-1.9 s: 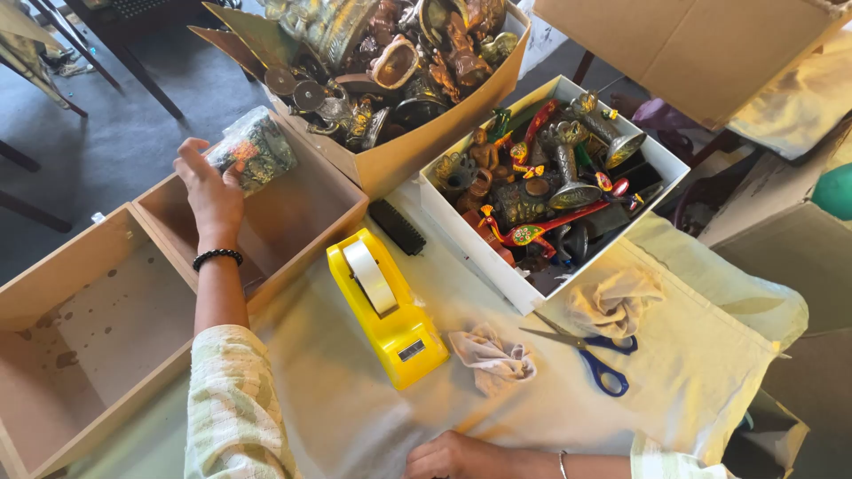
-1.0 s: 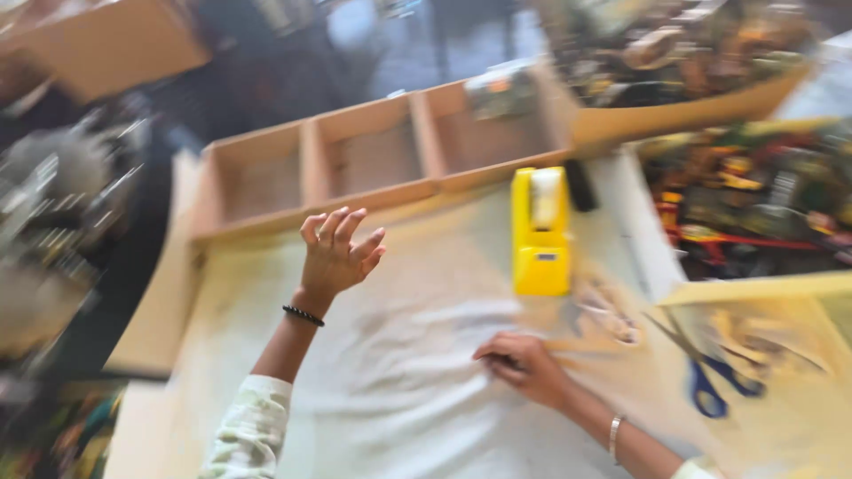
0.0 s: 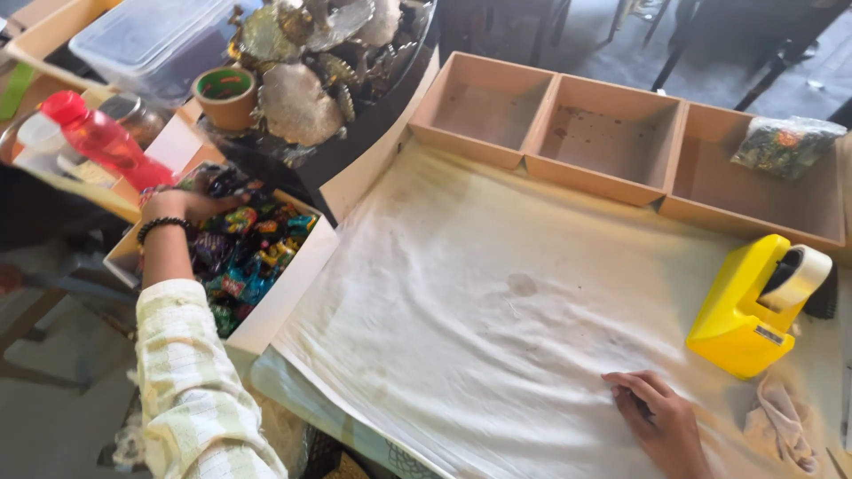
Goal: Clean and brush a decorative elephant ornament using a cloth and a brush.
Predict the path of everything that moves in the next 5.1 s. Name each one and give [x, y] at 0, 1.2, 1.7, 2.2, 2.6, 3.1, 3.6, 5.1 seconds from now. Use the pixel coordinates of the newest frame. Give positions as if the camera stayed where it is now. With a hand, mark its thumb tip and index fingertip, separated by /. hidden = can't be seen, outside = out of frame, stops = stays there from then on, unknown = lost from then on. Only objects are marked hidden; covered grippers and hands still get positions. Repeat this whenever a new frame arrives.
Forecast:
dark blue camel figurine with red and green saddle: hidden hidden hidden hidden [361, 218] [378, 214] [378, 214] [408, 212]
dark blue elephant figurine with red saddle: hidden hidden hidden hidden [359, 253] [366, 255] [381, 270] hidden
right hand: [619, 394]/[610, 380] [601, 407]/[593, 384] [598, 408]/[587, 394] [593, 403]/[584, 393] [591, 399]/[583, 388] [592, 405]/[582, 392] [592, 406]/[582, 394] [643, 347]/[744, 349]

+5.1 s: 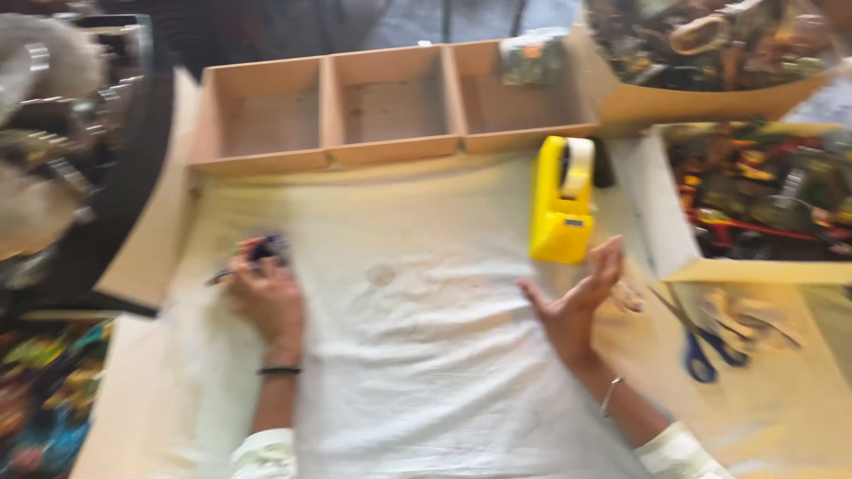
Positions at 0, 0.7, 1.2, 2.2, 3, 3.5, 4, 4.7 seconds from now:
dark blue camel figurine with red and green saddle: [260, 255] [413, 279] [431, 293] [445, 286] [459, 270] [434, 288] [451, 289] [449, 295]
small pale pink wiping cloth: [623, 295] [512, 275] [422, 259] [447, 268] [439, 282] [432, 261] [452, 264] [457, 272]
left hand: [285, 269]/[269, 258] [433, 314]/[392, 258] [456, 328]/[434, 283] [459, 329]/[437, 277] [449, 316]/[436, 278] [459, 328]/[435, 283] [464, 332]/[438, 279] [453, 331]/[437, 279]
right hand: [522, 283]/[587, 249] [608, 308]/[610, 303] [437, 284]/[426, 258] [468, 299]/[446, 280] [453, 320]/[441, 294] [445, 303]/[432, 268] [466, 324]/[451, 273] [455, 316]/[459, 275]

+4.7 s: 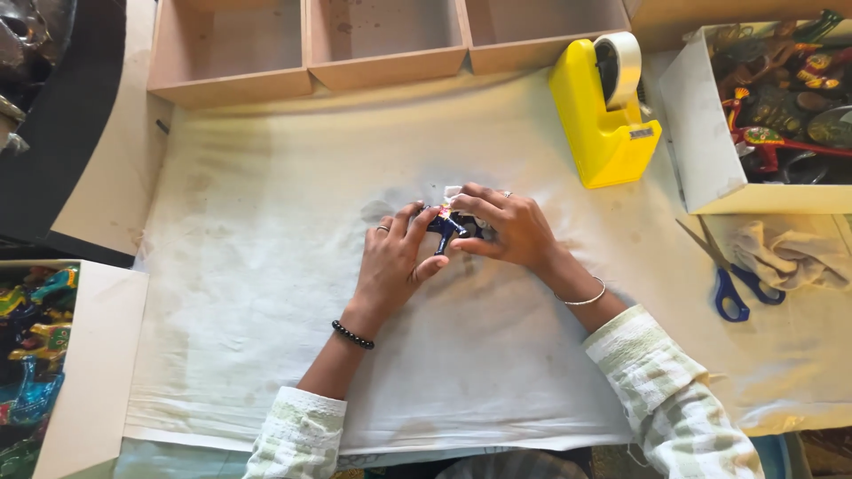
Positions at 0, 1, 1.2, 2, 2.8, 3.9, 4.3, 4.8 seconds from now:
dark blue camel figurine with red and green saddle: [449, 224] [468, 244] [477, 241] [462, 252] [474, 268] [467, 262] [466, 239] [459, 259]
small pale pink wiping cloth: [457, 198] [470, 196] [458, 242] [470, 247] [467, 247] [471, 257] [491, 219] [468, 233]
left hand: [453, 263]/[432, 210] [441, 256]/[435, 244] [445, 257]/[434, 252] [469, 305]/[447, 222] [449, 266]/[457, 252] [438, 259]/[447, 237] [475, 291]/[469, 263] [472, 290]/[448, 227]
right hand: [454, 247]/[456, 203] [484, 228]/[476, 204] [475, 274]/[451, 257] [479, 271]/[467, 232] [479, 277]/[468, 254] [495, 267]/[476, 256] [518, 249]/[489, 233] [478, 274]/[467, 239]

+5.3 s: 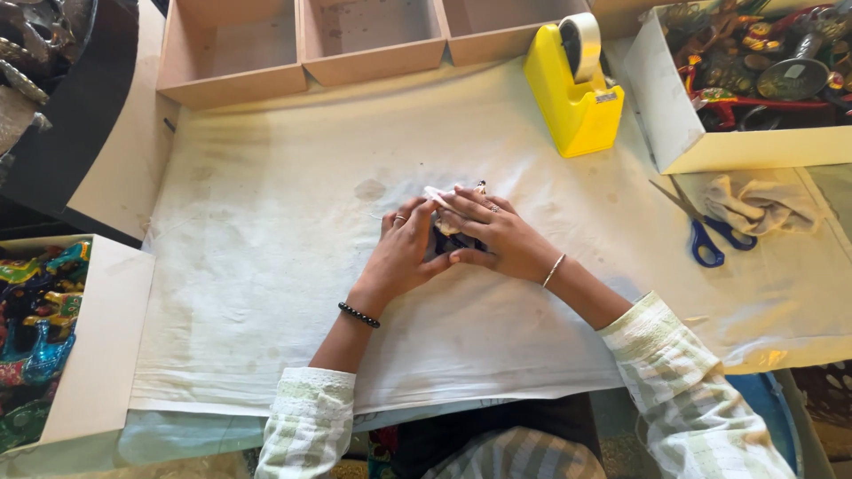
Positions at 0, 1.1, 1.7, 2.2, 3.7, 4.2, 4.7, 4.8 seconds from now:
small pale pink wiping cloth: [443, 204] [474, 197] [485, 185] [460, 200] [485, 208] [477, 197] [449, 252] [473, 276]
left hand: [457, 260]/[438, 202] [472, 269]/[436, 184] [472, 261]/[441, 212] [457, 260]/[443, 208] [460, 260]/[436, 225] [457, 255]/[446, 219] stops
right hand: [455, 258]/[439, 210] [492, 222]/[482, 213] [500, 209]/[486, 203] [496, 225]/[472, 223] [503, 221]/[492, 209] [506, 224]/[482, 210] [480, 268]/[466, 265] [490, 268]/[473, 266]

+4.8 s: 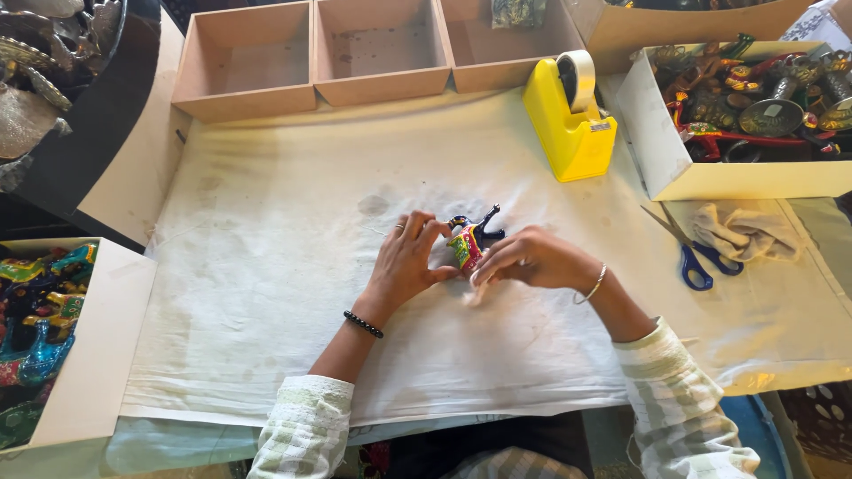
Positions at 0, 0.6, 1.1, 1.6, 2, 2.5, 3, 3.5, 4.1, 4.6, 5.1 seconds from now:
dark blue camel figurine with red and green saddle: [469, 245] [463, 245] [461, 244] [457, 234] [454, 229] [443, 220] [450, 238] [438, 227] [415, 201] [447, 205] [440, 211]
small pale pink wiping cloth: [477, 289] [466, 256] [460, 240] [460, 222] [455, 236] [465, 248] [465, 227] [461, 229] [488, 208] [471, 221] [442, 247]
left hand: [455, 275]/[448, 233] [462, 269]/[445, 240] [467, 262]/[431, 256] [456, 242]/[422, 253] [447, 228]/[416, 247] [433, 220]/[405, 247] [461, 244]/[424, 254] [427, 213]/[407, 243] [386, 203]/[412, 235] [428, 219]/[446, 243] [420, 226]/[434, 248]
right hand: [493, 282]/[477, 279] [480, 274]/[451, 250] [486, 251]/[459, 240] [474, 242]/[453, 230] [472, 248]/[455, 229] [483, 258]/[454, 228] [465, 245]/[459, 204] [463, 244]/[459, 200] [484, 217]/[484, 210] [484, 231]/[463, 208] [462, 242]/[439, 226]

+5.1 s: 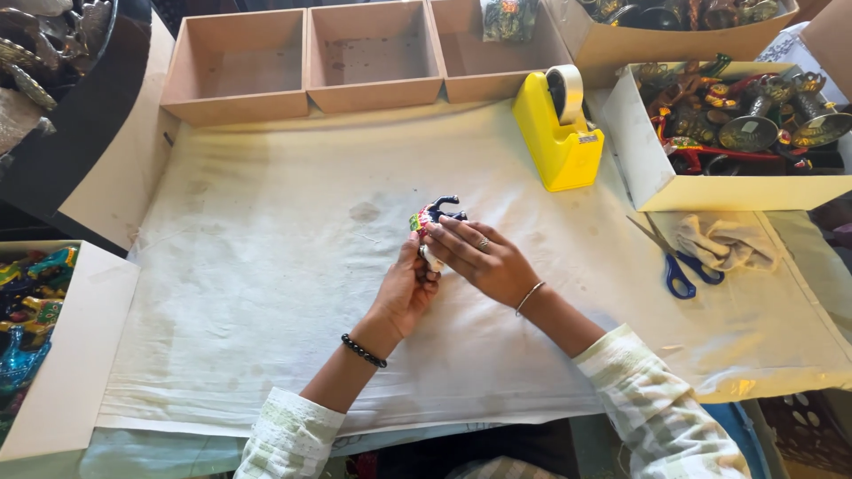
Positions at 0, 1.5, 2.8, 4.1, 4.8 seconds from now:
dark blue camel figurine with red and green saddle: [431, 221] [448, 231] [470, 233] [484, 257] [471, 248]
small pale pink wiping cloth: [433, 255] [486, 226] [499, 236] [497, 213] [477, 232]
left hand: [411, 235]/[425, 257] [428, 241]/[421, 260] [446, 247]/[459, 270] [471, 285]/[448, 288] [465, 271]/[460, 245]
right hand: [452, 251]/[430, 235] [477, 240]/[471, 232] [504, 242]/[481, 196] [511, 216]/[500, 203] [480, 263]/[467, 216]

